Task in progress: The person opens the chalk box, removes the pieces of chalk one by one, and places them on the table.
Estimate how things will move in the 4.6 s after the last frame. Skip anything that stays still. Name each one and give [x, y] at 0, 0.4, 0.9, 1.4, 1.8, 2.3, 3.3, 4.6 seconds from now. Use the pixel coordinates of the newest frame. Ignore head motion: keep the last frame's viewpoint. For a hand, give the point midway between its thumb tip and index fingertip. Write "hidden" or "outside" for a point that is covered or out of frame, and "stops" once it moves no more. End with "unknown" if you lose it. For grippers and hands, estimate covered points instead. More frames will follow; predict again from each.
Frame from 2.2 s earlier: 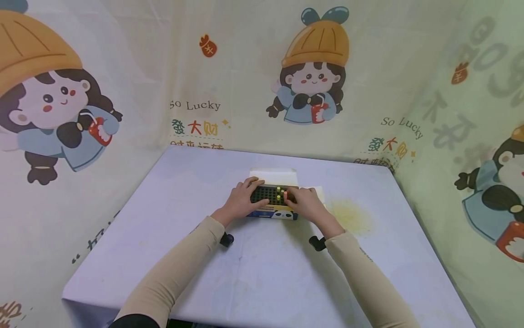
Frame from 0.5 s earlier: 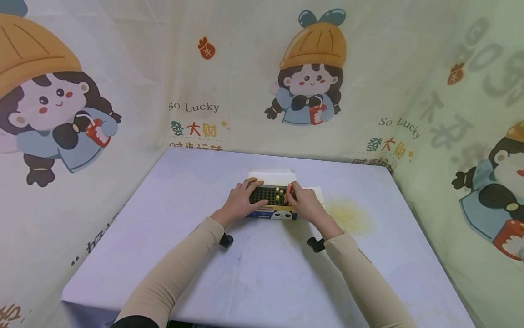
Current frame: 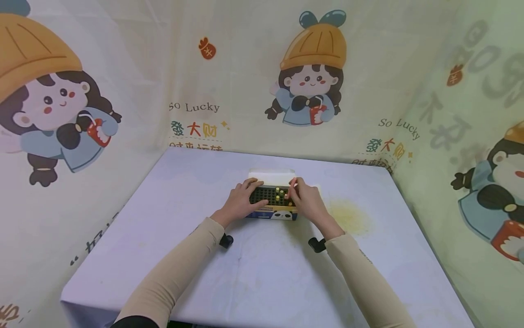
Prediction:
pink chalk stick: [292, 186] [296, 186] [300, 184] [306, 181] [308, 182] [313, 183] [319, 186] [328, 198]
right hand: [290, 188] [296, 182] [301, 180] [305, 180] [308, 180] [312, 181] [320, 185] [329, 198]

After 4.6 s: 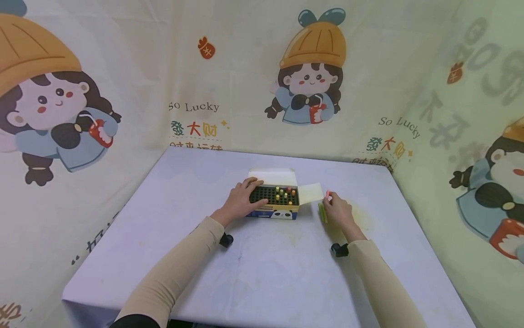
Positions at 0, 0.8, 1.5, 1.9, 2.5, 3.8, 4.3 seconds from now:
pink chalk stick: [328, 197] [326, 204] [323, 208] stops
right hand: [329, 197] [325, 203] [325, 203] [326, 201] [338, 180] [285, 189] [283, 193]

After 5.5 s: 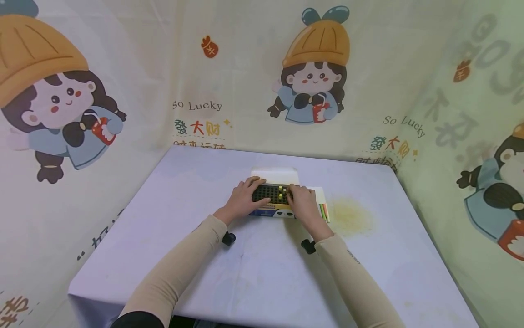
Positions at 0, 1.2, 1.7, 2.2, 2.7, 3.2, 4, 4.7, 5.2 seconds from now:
yellow chalk stick: [288, 192] [288, 192] [289, 192] [290, 191] [289, 190] [289, 189] [290, 188] [294, 184] [304, 178]
right hand: [287, 196] [287, 195] [289, 195] [289, 195] [289, 192] [290, 193] [289, 193] [292, 186] [301, 181]

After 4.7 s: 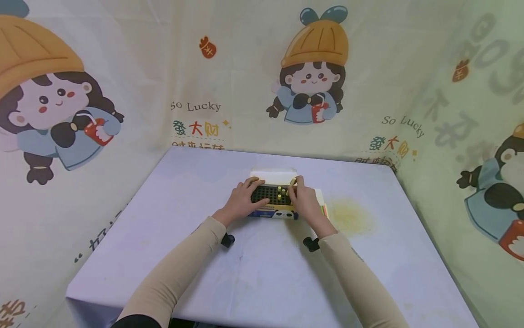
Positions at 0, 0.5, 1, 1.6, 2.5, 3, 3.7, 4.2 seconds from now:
yellow chalk stick: [292, 184] [302, 178] [312, 181] [322, 183] [337, 196] [333, 200] [330, 205] [329, 205]
right hand: [291, 187] [300, 182] [310, 185] [321, 187] [338, 199] [336, 204] [333, 209] [333, 209]

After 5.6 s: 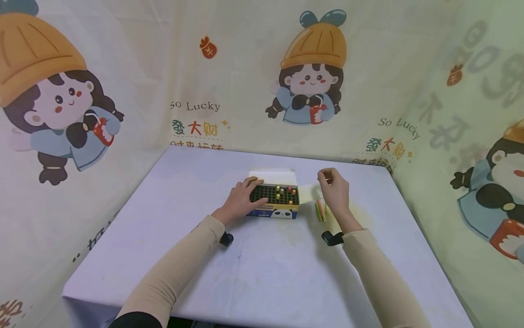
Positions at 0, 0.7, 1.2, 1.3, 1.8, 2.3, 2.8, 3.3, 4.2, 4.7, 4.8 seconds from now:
right hand: [320, 174] [281, 193] [281, 192] [281, 192] [280, 192] [280, 191] [280, 192] [280, 192] [280, 188] stops

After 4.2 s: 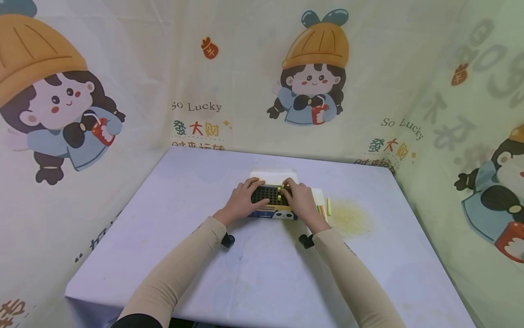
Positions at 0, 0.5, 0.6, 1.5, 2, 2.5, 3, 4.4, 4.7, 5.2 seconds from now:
yellow chalk stick: [285, 187] [286, 186] [286, 186] [289, 183] [292, 179] [310, 183] [326, 189] [337, 208] [334, 207] [331, 207]
right hand: [282, 189] [283, 188] [284, 188] [286, 185] [290, 184] [310, 188] [327, 192] [341, 215] [338, 214] [336, 213]

